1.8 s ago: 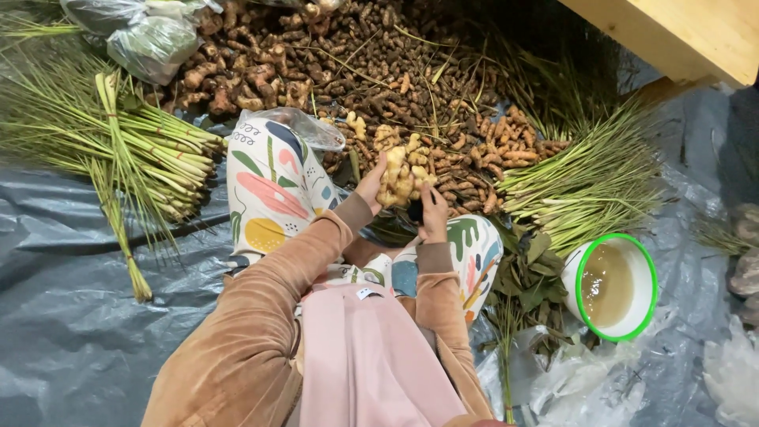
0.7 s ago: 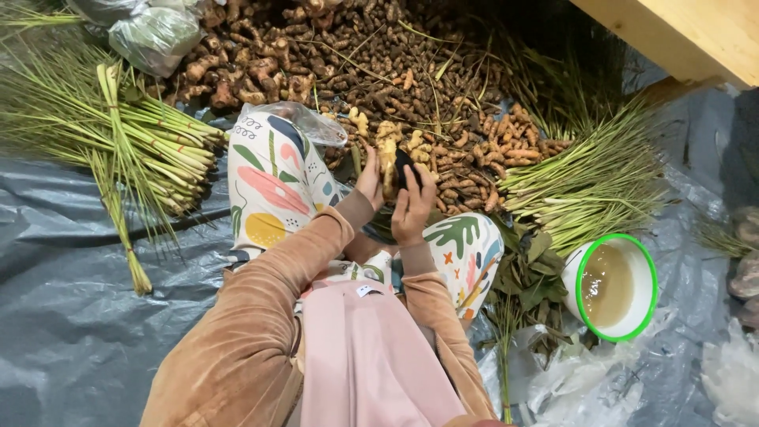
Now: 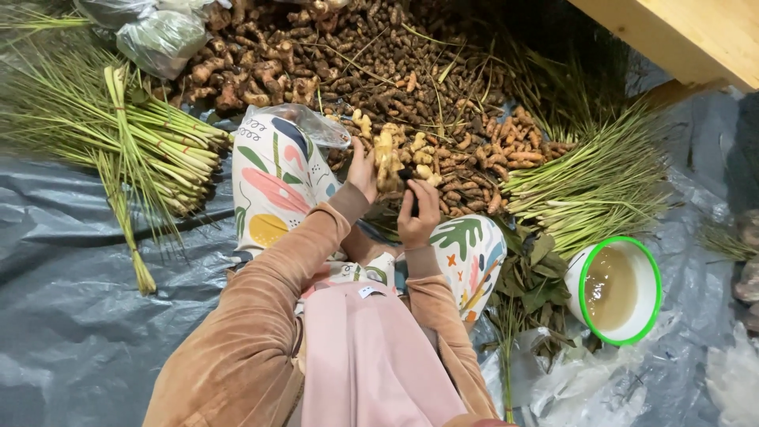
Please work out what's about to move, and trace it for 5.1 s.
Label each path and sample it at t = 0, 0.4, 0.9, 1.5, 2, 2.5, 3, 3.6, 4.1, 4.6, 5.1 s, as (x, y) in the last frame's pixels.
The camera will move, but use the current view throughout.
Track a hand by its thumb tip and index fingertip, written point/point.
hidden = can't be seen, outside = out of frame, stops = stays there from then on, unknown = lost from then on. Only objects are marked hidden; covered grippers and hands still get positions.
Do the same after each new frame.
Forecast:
large knobby ginger root: (385, 160) (392, 193) (402, 188) (408, 196) (408, 191) (404, 186) (399, 176) (405, 182) (397, 172) (386, 165) (386, 160)
black scrubbing cloth: (409, 181) (407, 181) (428, 175) (426, 187) (431, 197) (421, 180) (431, 198) (418, 183) (409, 172) (402, 182) (383, 173)
left hand: (349, 134)/(382, 141) (385, 155)/(408, 175) (401, 145)/(412, 172) (418, 170)/(417, 182) (415, 162)/(414, 168) (409, 161)/(408, 165) (398, 141)/(402, 151) (400, 158)/(393, 158) (389, 144)/(392, 147) (370, 142)/(376, 145) (366, 159)/(383, 159)
right hand: (409, 189)/(408, 178) (412, 190)/(397, 177) (439, 191)/(433, 176) (431, 187)/(425, 173) (423, 188)/(424, 183) (412, 189)/(408, 184) (438, 193)/(435, 186) (425, 184)/(418, 177) (406, 186)/(404, 178) (408, 192)/(403, 191) (388, 192)/(380, 174)

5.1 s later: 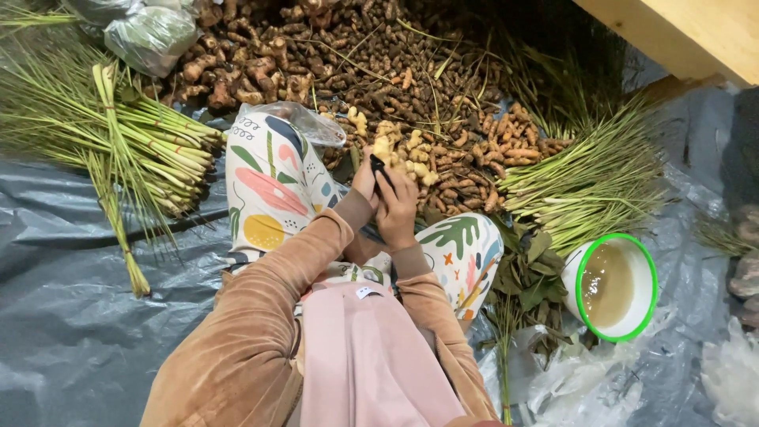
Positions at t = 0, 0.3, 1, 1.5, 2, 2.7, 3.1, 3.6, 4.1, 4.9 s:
large knobby ginger root: (384, 157) (374, 149) (401, 171) (416, 164) (400, 171) (399, 175) (398, 169) (394, 164) stops
black scrubbing cloth: (379, 170) (385, 180) (426, 178) (438, 186) (432, 192) (409, 174) (435, 197) (395, 177) (421, 175) (408, 184)
left hand: (364, 155)/(381, 156) (348, 137)/(375, 139) (382, 147)/(395, 152) (388, 148)/(392, 148) (378, 143)/(401, 152) (378, 145)/(394, 160) (377, 141)/(391, 155) (372, 137)/(389, 151) (372, 141)/(389, 149) (376, 144)/(387, 148)
right hand: (385, 188)/(376, 171) (390, 190)/(378, 179) (433, 178)/(430, 166) (425, 182)/(435, 180) (431, 185)/(431, 177) (409, 183)/(405, 176) (444, 186)/(430, 186) (391, 187)/(386, 175) (424, 185)/(420, 174) (407, 185)/(401, 182)

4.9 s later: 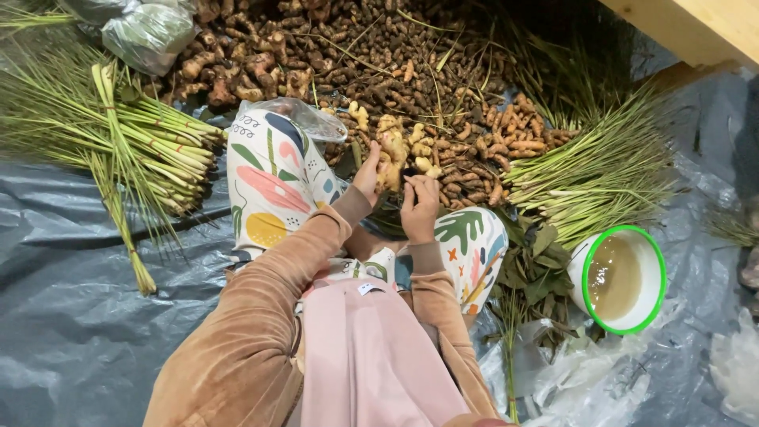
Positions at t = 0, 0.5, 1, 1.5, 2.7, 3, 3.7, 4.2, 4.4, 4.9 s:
large knobby ginger root: (391, 159) (406, 196) (393, 167) (409, 187) (401, 186) (403, 180) (450, 71) outside outside outside
black scrubbing cloth: (409, 180) (428, 172) (399, 171) (434, 187) (421, 201) (424, 208) (464, 134) outside outside outside
left hand: (376, 140)/(387, 144) (411, 166)/(408, 182) (371, 144)/(392, 154) (411, 161)/(410, 174) (408, 161)/(407, 169) (403, 148)/(406, 165) (396, 109)/(405, 116) (406, 114)/(412, 117) stops
right hand: (408, 182)/(402, 179) (431, 178)/(430, 161) (410, 185)/(394, 171) (435, 192)/(442, 171) (411, 196)/(420, 181) (417, 199)/(424, 193) (472, 110)/(464, 106) outside outside outside

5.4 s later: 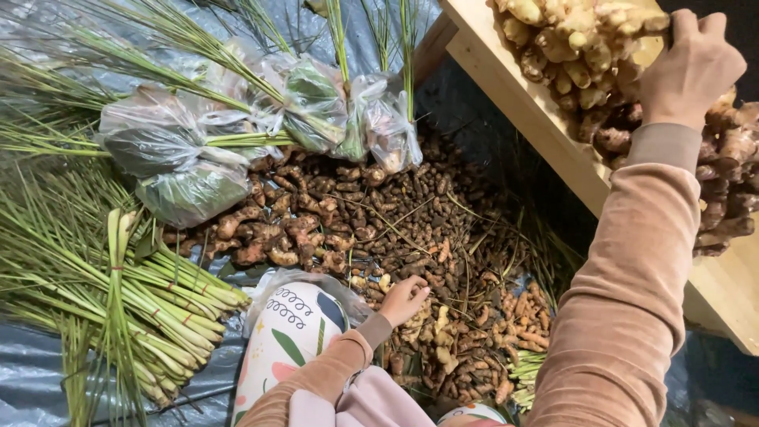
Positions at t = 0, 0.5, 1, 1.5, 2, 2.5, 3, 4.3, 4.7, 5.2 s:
black scrubbing cloth: (668, 36) (645, 95) (466, 369) (455, 382) (493, 367) (487, 361) (496, 355) (464, 368) (477, 360) (464, 348)
small pale ginger piece: hidden hidden hidden hidden hidden hidden (422, 315) (414, 335) (426, 336) (442, 338)
left hand: (425, 290)/(425, 287) (425, 292)/(425, 289) (416, 292)/(414, 292) (398, 303)/(397, 302) (438, 347)/(438, 342) (424, 347)/(437, 321) (417, 300)/(425, 302) (427, 313)/(411, 322) (465, 360)/(441, 350) (448, 348)/(444, 332)
right hand: (690, 39)/(675, 26) (643, 89)/(658, 57) (462, 374)/(461, 355) (456, 368)/(452, 361) (518, 361)/(500, 353) (511, 351)/(491, 349) (490, 352)/(501, 340) (461, 363)/(459, 352) (482, 356)/(470, 354) (477, 349)/(470, 343)

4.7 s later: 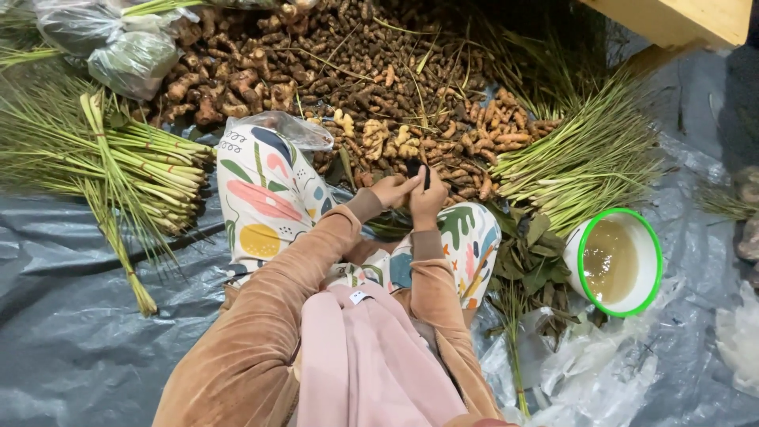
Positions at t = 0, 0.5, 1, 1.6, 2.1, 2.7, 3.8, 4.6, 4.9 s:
small pale ginger piece: (397, 183) (405, 176) (405, 178) (402, 170) (411, 169) (413, 174) hidden (411, 181) (413, 186)
left hand: (421, 184)/(411, 192) (409, 181)/(409, 173) (405, 176)/(405, 167) (400, 165)/(404, 157) (414, 161)/(411, 166) (416, 182)/(413, 170) (420, 183)/(420, 189) (418, 186)/(414, 175) (419, 192)/(420, 183)
right hand: (422, 166)/(415, 170) (427, 168)/(425, 168) (433, 171)/(424, 180) (421, 165)/(420, 160) (422, 168)/(428, 160) (426, 172)/(424, 166) (441, 170)/(432, 171) (430, 171)/(423, 166) (435, 169)/(431, 170)

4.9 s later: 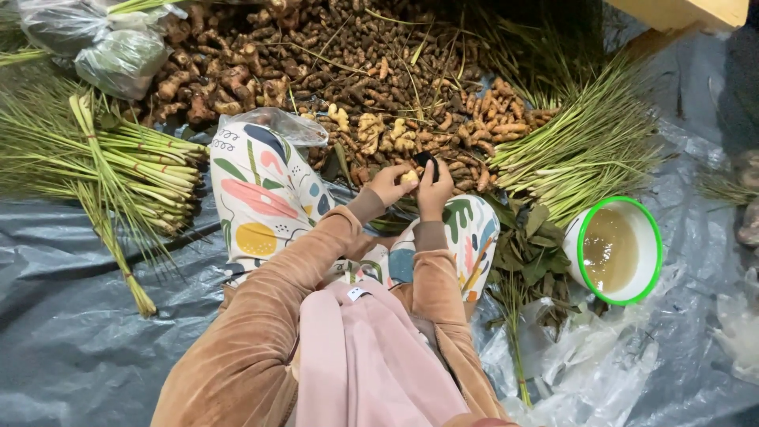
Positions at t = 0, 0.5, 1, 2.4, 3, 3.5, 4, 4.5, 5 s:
black scrubbing cloth: (427, 164) (439, 173) (428, 167) (426, 176) (430, 173) (427, 172) (440, 174) (441, 182) (419, 202)
small pale ginger piece: (409, 178) (417, 164) (421, 166) hidden (415, 174) (412, 174) (409, 175) (406, 177) (406, 194)
left hand: (415, 183)/(416, 175) (405, 161)/(405, 150) (415, 155)/(414, 159) (419, 184)/(425, 156) (573, 348)/(569, 379) (565, 399)/(549, 398) (440, 174)/(434, 145) (405, 185)/(399, 172) (404, 197)/(409, 189)
right hand: (430, 160)/(426, 161) (461, 163)/(440, 159) (413, 160)/(425, 161) (425, 163)/(422, 159) (434, 162)/(430, 158) (433, 161)/(430, 161) (436, 165)/(432, 166) (459, 172)/(448, 168) (417, 178)/(411, 188)

